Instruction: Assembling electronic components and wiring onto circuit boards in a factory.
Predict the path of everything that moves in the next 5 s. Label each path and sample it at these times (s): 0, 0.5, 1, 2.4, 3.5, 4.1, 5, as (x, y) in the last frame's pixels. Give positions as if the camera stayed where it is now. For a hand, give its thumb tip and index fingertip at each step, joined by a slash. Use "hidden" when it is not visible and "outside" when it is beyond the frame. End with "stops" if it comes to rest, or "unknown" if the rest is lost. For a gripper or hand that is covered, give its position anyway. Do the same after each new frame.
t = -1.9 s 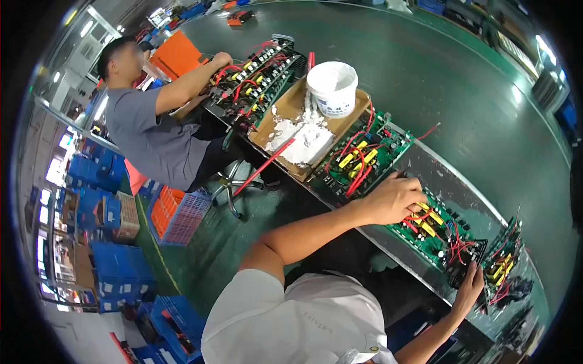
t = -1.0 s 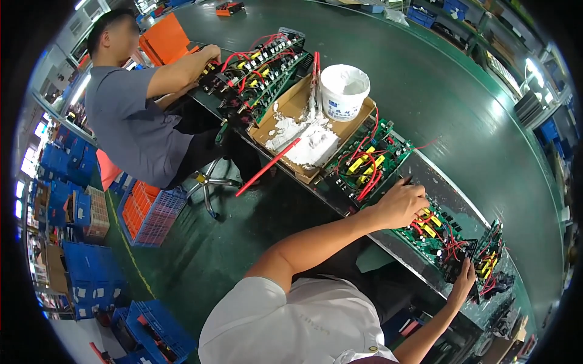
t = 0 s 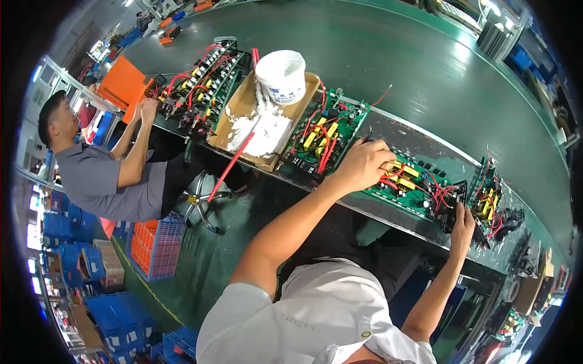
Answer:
green circuit board with black end panels: (407, 184) (412, 180) (424, 189) (400, 181) stops
black perforated strip: hidden hidden hidden hidden (403, 230) (437, 221) (403, 208)
left hand: (385, 167)/(392, 160) (292, 143)/(294, 119) (205, 163)/(204, 151) outside (380, 226)/(391, 237) (348, 293)/(363, 285) (379, 201)/(385, 185)
right hand: (459, 205)/(458, 206) (462, 203)/(461, 202) (470, 210)/(476, 206) (478, 199)/(489, 187) (412, 249)/(395, 222) (429, 238)/(440, 226) (412, 213)/(415, 202)

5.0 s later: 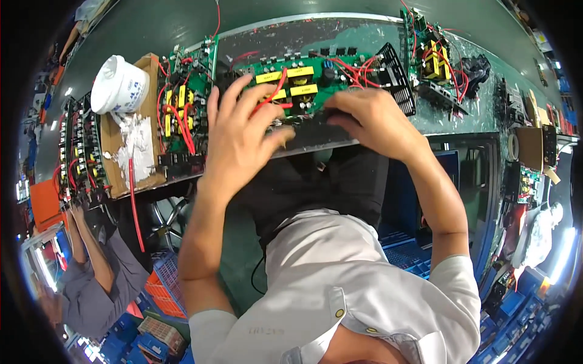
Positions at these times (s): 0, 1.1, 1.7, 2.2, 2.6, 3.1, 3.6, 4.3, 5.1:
green circuit board with black end panels: (305, 86) (296, 83) (296, 84) (299, 80) (302, 82) (317, 97) (313, 105) (311, 99) (312, 97)
black perforated strip: (319, 123) (300, 111) (304, 105) (304, 106) (304, 102) (308, 35) (302, 59) (333, 9) (331, 16)
left hand: (283, 134)/(275, 112) (284, 117)/(262, 95) (280, 109)/(259, 98) (277, 107)/(255, 94) (277, 107)/(257, 92) (325, 125)/(318, 76) (319, 127)/(313, 77) (320, 123)/(314, 118) (306, 111)/(308, 75)
right hand: (335, 122)/(330, 107) (326, 110)/(331, 91) (321, 102)/(327, 84) (322, 107)/(325, 86) (321, 102)/(324, 86) (331, 40)/(312, 28) (327, 56)/(317, 55) (366, 13)/(362, 6) (348, 19)/(338, 7)

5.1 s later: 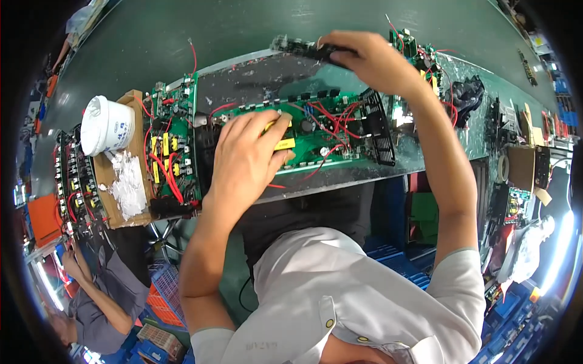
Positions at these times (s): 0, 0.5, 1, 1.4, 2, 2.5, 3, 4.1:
black perforated strip: (312, 50) (288, 95) (275, 98) (259, 109) (293, 73) (275, 104) (286, 91) hidden
left hand: (285, 157)/(286, 122) (293, 153)/(291, 122) (293, 150)/(294, 121) (294, 150)/(290, 123) (292, 154)/(291, 123) (293, 150)/(290, 120) (291, 157)/(290, 122) (237, 142)/(203, 113)
right hand: (330, 53)/(320, 39) (309, 93)/(293, 88) (306, 91)/(287, 87) (295, 104)/(272, 99) (316, 73)/(300, 68) (318, 104)/(293, 97) (328, 90)/(299, 79) (412, 79)/(404, 60)

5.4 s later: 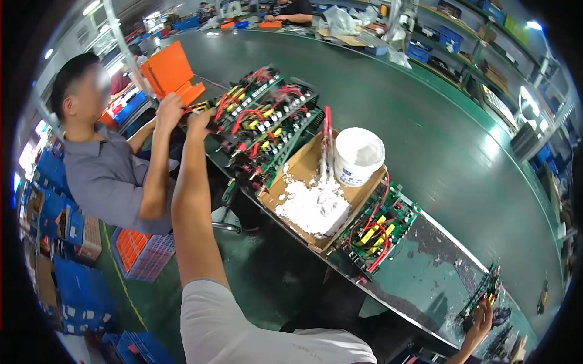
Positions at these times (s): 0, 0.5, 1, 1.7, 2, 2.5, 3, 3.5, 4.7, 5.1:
green circuit board with red wires: (483, 296) (482, 303) (482, 303) (482, 303) (482, 303) (482, 303) (487, 305) (469, 316) (469, 301) (469, 301)
black vented end panel: hidden hidden hidden (509, 355) (504, 351) (512, 348) (491, 344) (496, 341) (480, 315) (482, 314)
left hand: (214, 109)/(210, 109) (217, 111)/(218, 115) (449, 176)/(457, 171) (458, 278)/(468, 270) (466, 280)/(476, 265) (464, 335)/(475, 312) (464, 326)/(475, 318) (420, 304)/(440, 306) (350, 332)/(358, 323) (470, 302)/(477, 284)
right hand: (482, 311)/(487, 300) (470, 331)/(478, 322) (420, 293)/(430, 263) (478, 344)/(486, 340) (497, 349)/(496, 360) (503, 350)/(508, 352) (478, 348)/(484, 343) (478, 348)/(486, 333) (457, 325)/(473, 320) (445, 329)/(468, 315)

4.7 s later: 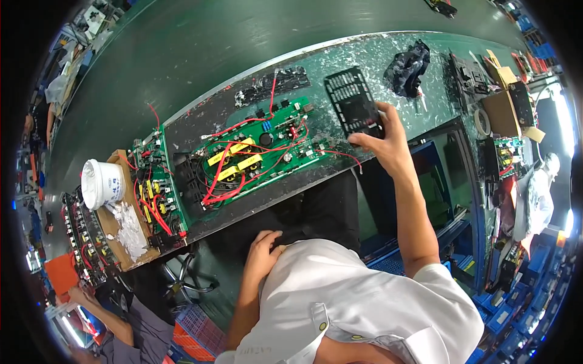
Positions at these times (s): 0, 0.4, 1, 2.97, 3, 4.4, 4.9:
green circuit board with red wires: (248, 157) (248, 157) (248, 157) (248, 157) (248, 157) (248, 157) (283, 150)
black vented end panel: (353, 103) (324, 119) (388, 108) (327, 94) (324, 94) (329, 89) (333, 95)
left hand: (282, 247)/(279, 233) (298, 120)/(288, 90) (361, 164)/(361, 154) (213, 129)/(213, 119) (214, 123)/(214, 112) (293, 122)/(285, 103) (269, 159)/(278, 139)
right hand: (349, 137)/(369, 106) (325, 170)/(339, 119) (386, 126)/(382, 75) (319, 105)/(322, 84) (319, 105)/(321, 85) (326, 98)/(332, 76) (343, 168)/(345, 156)

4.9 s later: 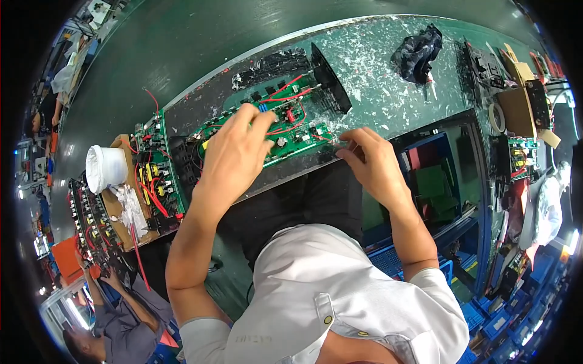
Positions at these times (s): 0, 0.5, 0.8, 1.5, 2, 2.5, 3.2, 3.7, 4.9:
green circuit board with red wires: (269, 135) (256, 137) (249, 142) (261, 138) (262, 138) (265, 139) (271, 140) (267, 136) (258, 142)
green circuit board with red wires: hidden hidden hidden hidden hidden hidden outside outside (357, 43)
left hand: (262, 143)/(272, 122) (225, 116)/(226, 114) (179, 110)/(165, 96) (255, 145)/(252, 135) (274, 132)/(269, 99) (267, 133)/(257, 112) (266, 142)/(263, 129) (268, 143)/(265, 129) (263, 135)/(262, 117)
right hand: (342, 155)/(344, 142) (340, 136)/(334, 131) (293, 130)/(285, 123) (296, 103)/(298, 102) (298, 104)/(302, 99) (315, 105)/(321, 102) outside outside (376, 96)/(377, 70)

